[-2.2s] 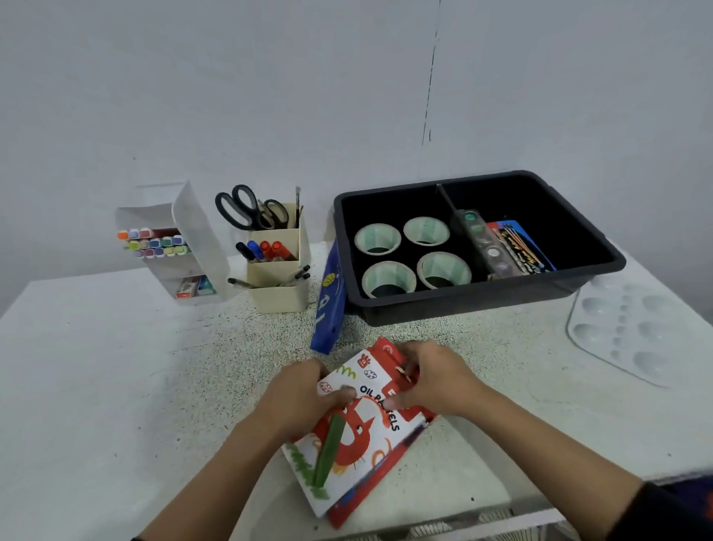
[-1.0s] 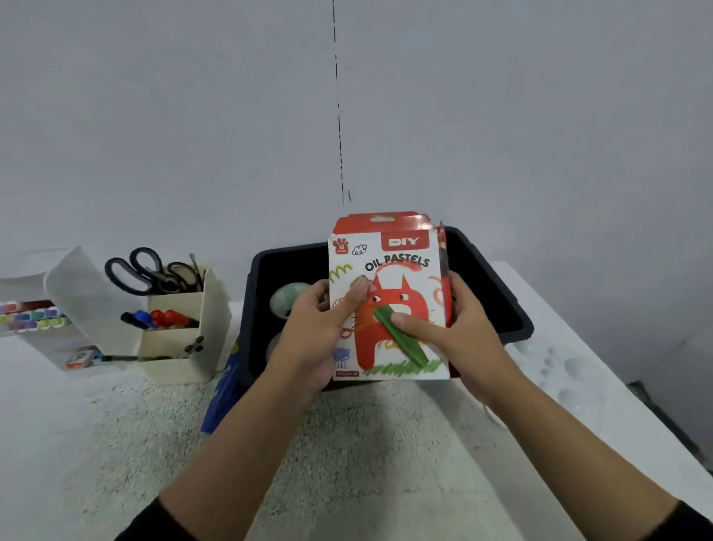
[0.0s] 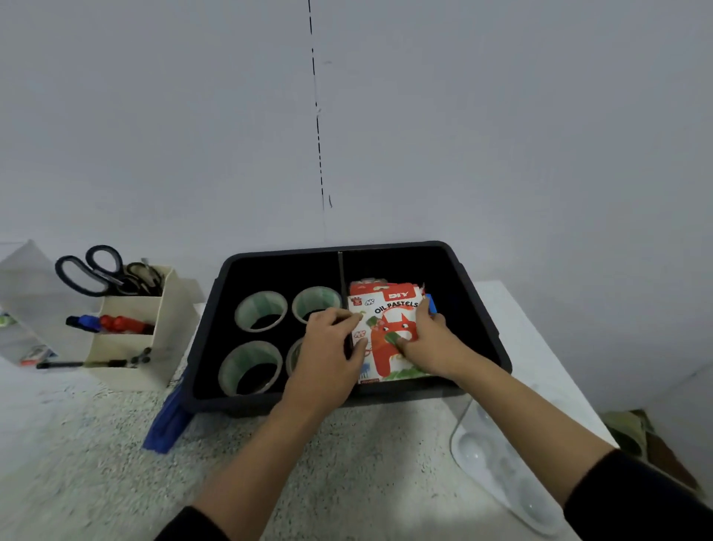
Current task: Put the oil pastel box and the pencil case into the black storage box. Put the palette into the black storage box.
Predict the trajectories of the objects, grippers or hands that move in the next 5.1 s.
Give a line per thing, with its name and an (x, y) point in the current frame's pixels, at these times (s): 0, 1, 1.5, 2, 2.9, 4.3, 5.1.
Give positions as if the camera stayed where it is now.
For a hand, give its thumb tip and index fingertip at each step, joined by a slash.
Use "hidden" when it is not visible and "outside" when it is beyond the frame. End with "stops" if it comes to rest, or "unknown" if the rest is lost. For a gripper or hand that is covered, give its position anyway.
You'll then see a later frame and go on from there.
blue pencil case: (168, 421) (168, 421) (152, 375) (20, 388) (370, 280) (461, 296) (461, 296)
white paint palette: (507, 466) (507, 466) (507, 466) (507, 466) (507, 466) (507, 466) (545, 451)
left hand: (366, 334)/(358, 310) (156, 384)/(148, 373) (152, 402)/(171, 385) (21, 401)/(37, 366) (332, 275)/(348, 263) (429, 338)/(428, 331) (431, 340)/(427, 334)
right hand: (388, 337)/(426, 291) (310, 337)/(320, 326) (284, 344)/(307, 317) (274, 342)/(293, 318) (414, 291)/(422, 272) (528, 339)/(525, 335) (539, 400)/(532, 366)

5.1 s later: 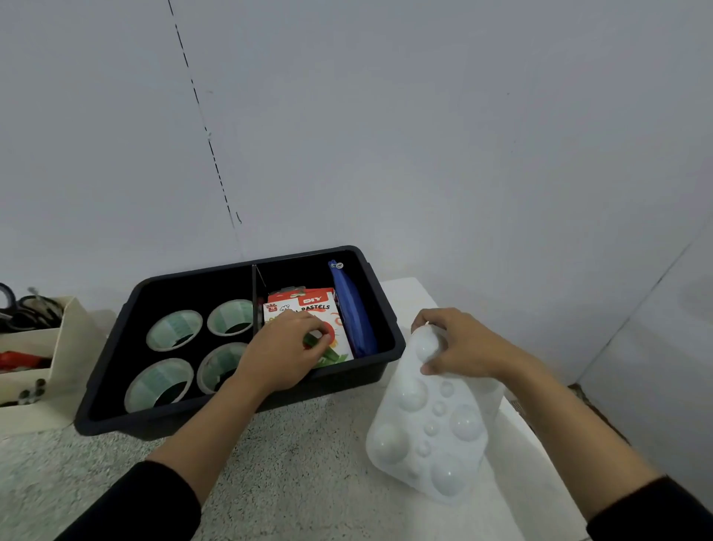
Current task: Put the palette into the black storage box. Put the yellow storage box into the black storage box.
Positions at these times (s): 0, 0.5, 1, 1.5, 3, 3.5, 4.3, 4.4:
white paint palette: (432, 413) (348, 323) (322, 253) (299, 241) (305, 257) stops
left hand: (332, 332)/(332, 328) (296, 285)/(314, 281) (307, 284)/(297, 245) (270, 253)/(269, 256) (192, 326)/(193, 332) (128, 407)/(129, 425) outside outside
right hand: (424, 369)/(415, 340) (366, 278)/(375, 257) (348, 220)/(346, 230) (318, 225)/(321, 213) (310, 297)/(314, 282) (244, 351)/(258, 350) (38, 385)/(56, 368) outside/(23, 368)

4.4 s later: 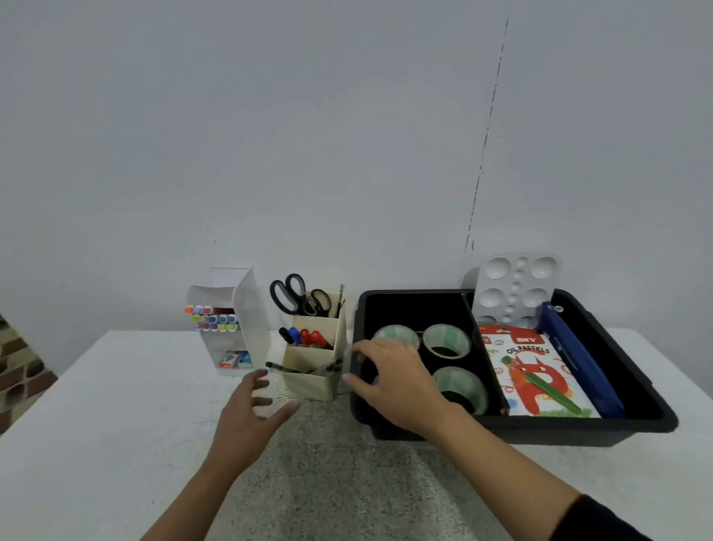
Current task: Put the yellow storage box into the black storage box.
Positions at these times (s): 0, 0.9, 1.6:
left hand: (301, 402)/(271, 370) (312, 382)/(319, 359) (303, 383)/(311, 370)
right hand: (343, 370)/(348, 348) (321, 376)/(303, 362) (332, 375)/(321, 369)

